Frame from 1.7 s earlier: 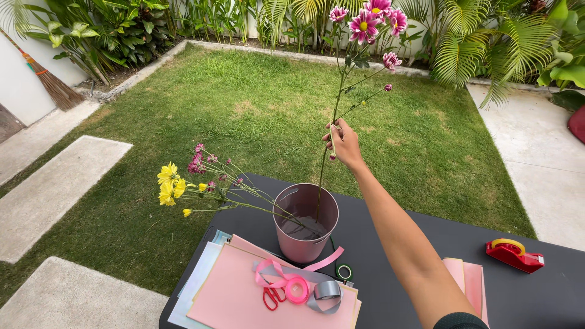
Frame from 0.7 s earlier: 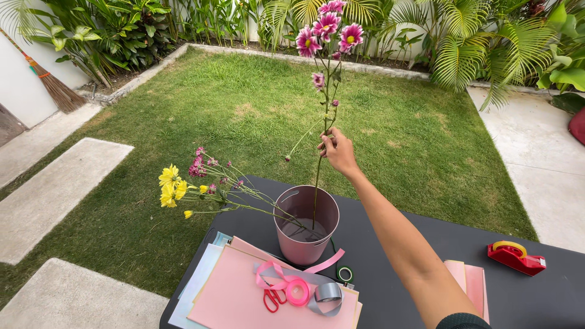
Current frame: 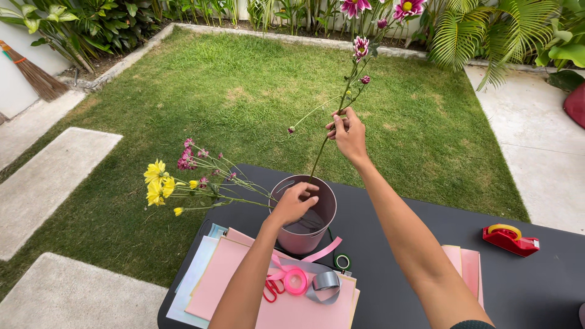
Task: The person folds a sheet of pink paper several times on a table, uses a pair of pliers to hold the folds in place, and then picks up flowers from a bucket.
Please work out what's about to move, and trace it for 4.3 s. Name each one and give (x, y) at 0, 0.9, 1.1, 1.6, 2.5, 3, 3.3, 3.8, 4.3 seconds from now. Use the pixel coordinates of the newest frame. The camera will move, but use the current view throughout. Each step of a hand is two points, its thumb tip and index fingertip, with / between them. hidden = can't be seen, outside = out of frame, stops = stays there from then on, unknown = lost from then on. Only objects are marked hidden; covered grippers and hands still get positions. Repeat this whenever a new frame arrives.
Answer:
pink chrysanthemum stem: (346, 90) (352, 89) (352, 91) (350, 92) (361, 93) (441, 90) (462, 141) (438, 235) (423, 284)
left hand: (316, 199)/(319, 192) (321, 171)/(327, 159) (322, 172)/(328, 160) (323, 171)/(328, 156) (312, 172)/(318, 168) (322, 182)/(329, 181) (357, 225)/(363, 223) (431, 287)/(420, 273) (441, 315)/(433, 301)
right hand: (336, 116)/(332, 116) (340, 116)/(336, 116) (340, 115)/(336, 116) (339, 116)/(335, 116) (351, 111)/(347, 111) (430, 98)/(426, 94) (449, 162)/(444, 161) (441, 268)/(434, 267) outside/(432, 328)

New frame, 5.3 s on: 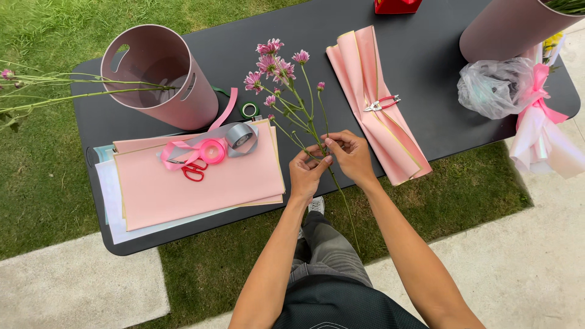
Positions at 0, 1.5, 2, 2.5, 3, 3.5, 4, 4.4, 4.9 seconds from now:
pink chrysanthemum stem: (312, 128) (343, 145) (336, 151) (326, 149) (324, 143) (327, 140) (313, 162) (242, 232) (193, 274)
left hand: (330, 157)/(324, 145) (373, 163)/(366, 158) (367, 167)/(362, 163) (355, 165)/(352, 162) (353, 161)/(350, 156) (354, 158)/(352, 154) (344, 177)/(340, 172) (276, 229)/(272, 225) (228, 268)/(226, 264)
right hand: (326, 140)/(323, 135) (379, 160)/(374, 159) (354, 152)/(355, 156) (349, 150)/(349, 153) (348, 146)/(349, 148) (349, 144)/(348, 146) (350, 141)/(338, 164) (276, 184)/(273, 185) (204, 174)/(204, 169)

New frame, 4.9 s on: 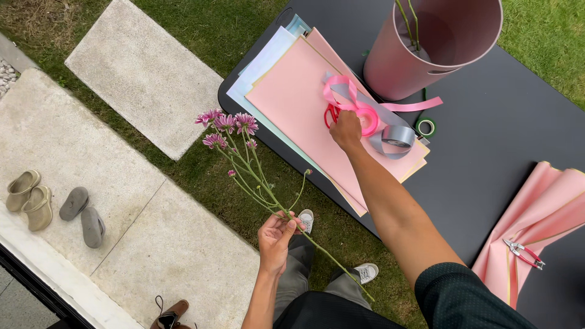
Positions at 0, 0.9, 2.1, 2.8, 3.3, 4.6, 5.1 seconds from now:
pink chrysanthemum stem: (269, 192) (403, 198) (493, 180) stops
red scissors: (332, 112) (447, 199) (537, 265) (517, 261) stops
red-handled pliers: (523, 253) (523, 253) (523, 253) (523, 253) (523, 253) (540, 249) (546, 253)
left hand: (295, 220)/(294, 214) (411, 237)/(409, 227) (506, 256)/(512, 252) (494, 276)/(501, 266) (494, 271)/(499, 263) (482, 272)/(499, 260) (493, 272)/(510, 247)
right hand: (334, 125)/(338, 120) (435, 214)/(434, 207) (525, 286)/(531, 277) (525, 275)/(523, 266) (523, 273)/(521, 262) (565, 264)/(562, 262) (547, 275)/(561, 271)

